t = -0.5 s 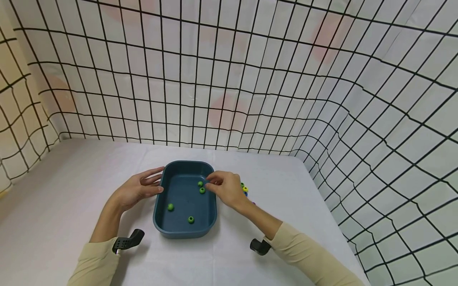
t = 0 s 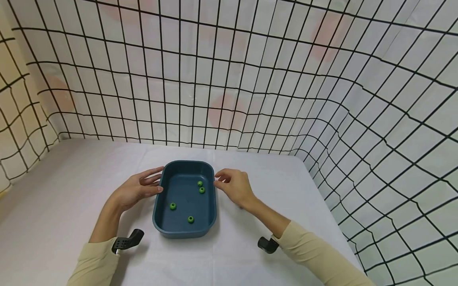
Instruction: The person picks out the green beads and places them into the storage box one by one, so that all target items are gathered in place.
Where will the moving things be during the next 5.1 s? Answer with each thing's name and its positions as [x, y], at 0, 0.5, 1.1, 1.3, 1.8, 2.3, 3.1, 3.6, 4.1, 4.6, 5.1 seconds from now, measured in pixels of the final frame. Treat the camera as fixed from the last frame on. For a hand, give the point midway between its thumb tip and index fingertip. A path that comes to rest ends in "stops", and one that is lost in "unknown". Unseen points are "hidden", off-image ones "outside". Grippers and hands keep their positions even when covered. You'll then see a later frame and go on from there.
green bead: hidden [238, 201] [238, 201] [238, 201] [238, 200] [238, 199] [239, 199] [236, 190] [227, 183] [215, 183] [206, 186]
right hand: [218, 180] [233, 183] [242, 194] [242, 197] [241, 199] [240, 201] [241, 200] [237, 192] [229, 183] [218, 184] [208, 185]

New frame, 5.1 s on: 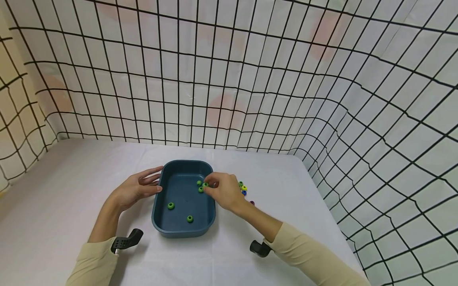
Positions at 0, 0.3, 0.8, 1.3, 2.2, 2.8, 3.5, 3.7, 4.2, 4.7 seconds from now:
green bead: [205, 185] [202, 186] [202, 187] [202, 187] [201, 194] stops
right hand: [207, 185] [204, 186] [204, 187] [204, 188] [204, 188] [204, 187] [224, 183] [229, 184] [234, 189] [236, 194]

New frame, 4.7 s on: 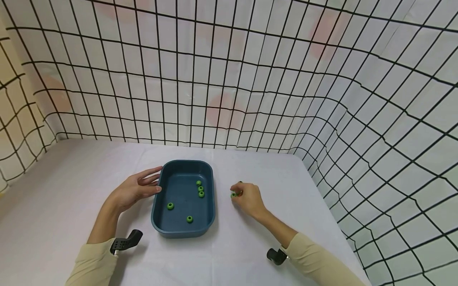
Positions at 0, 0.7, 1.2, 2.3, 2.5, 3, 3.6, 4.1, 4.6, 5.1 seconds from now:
green bead: [233, 195] [233, 195] [233, 195] [228, 186] [225, 183] [216, 180] [204, 188] [202, 190] stops
right hand: [235, 194] [236, 196] [235, 197] [229, 187] [227, 183] [217, 180] [205, 188] stops

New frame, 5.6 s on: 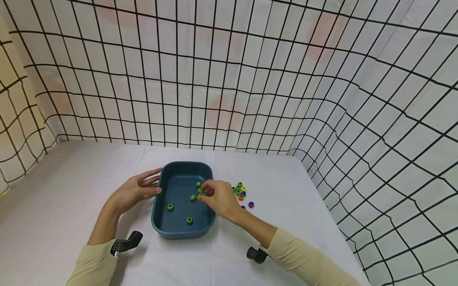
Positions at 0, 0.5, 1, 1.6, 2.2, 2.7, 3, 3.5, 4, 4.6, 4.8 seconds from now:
right hand: [202, 193] [202, 193] [202, 191] [203, 189] [222, 176] [233, 176] [235, 182] [236, 188] stops

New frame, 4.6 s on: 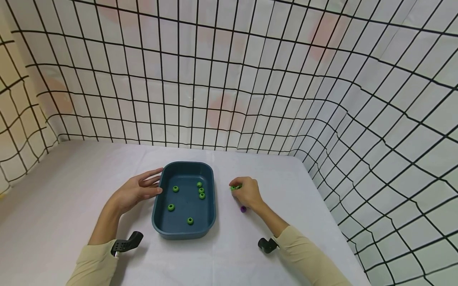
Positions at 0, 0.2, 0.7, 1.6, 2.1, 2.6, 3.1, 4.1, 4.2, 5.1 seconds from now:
green bead: [233, 188] [233, 188] [230, 183] [217, 186] [209, 189] [203, 193] [199, 196] stops
right hand: [235, 189] [234, 187] [232, 184] [219, 186] [211, 189] [204, 193] [200, 196] stops

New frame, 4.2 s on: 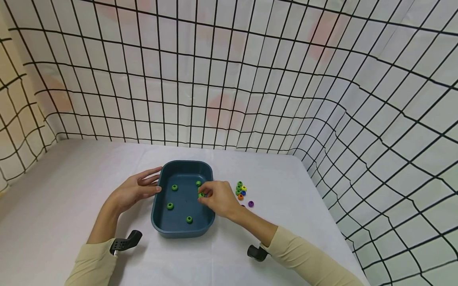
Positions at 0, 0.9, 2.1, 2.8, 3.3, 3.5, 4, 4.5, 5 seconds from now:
green bead: [201, 195] [200, 196] [204, 206] stops
right hand: [202, 196] [201, 197] [218, 186] [236, 184] [239, 187] [240, 188] [240, 191] [238, 193] [236, 190]

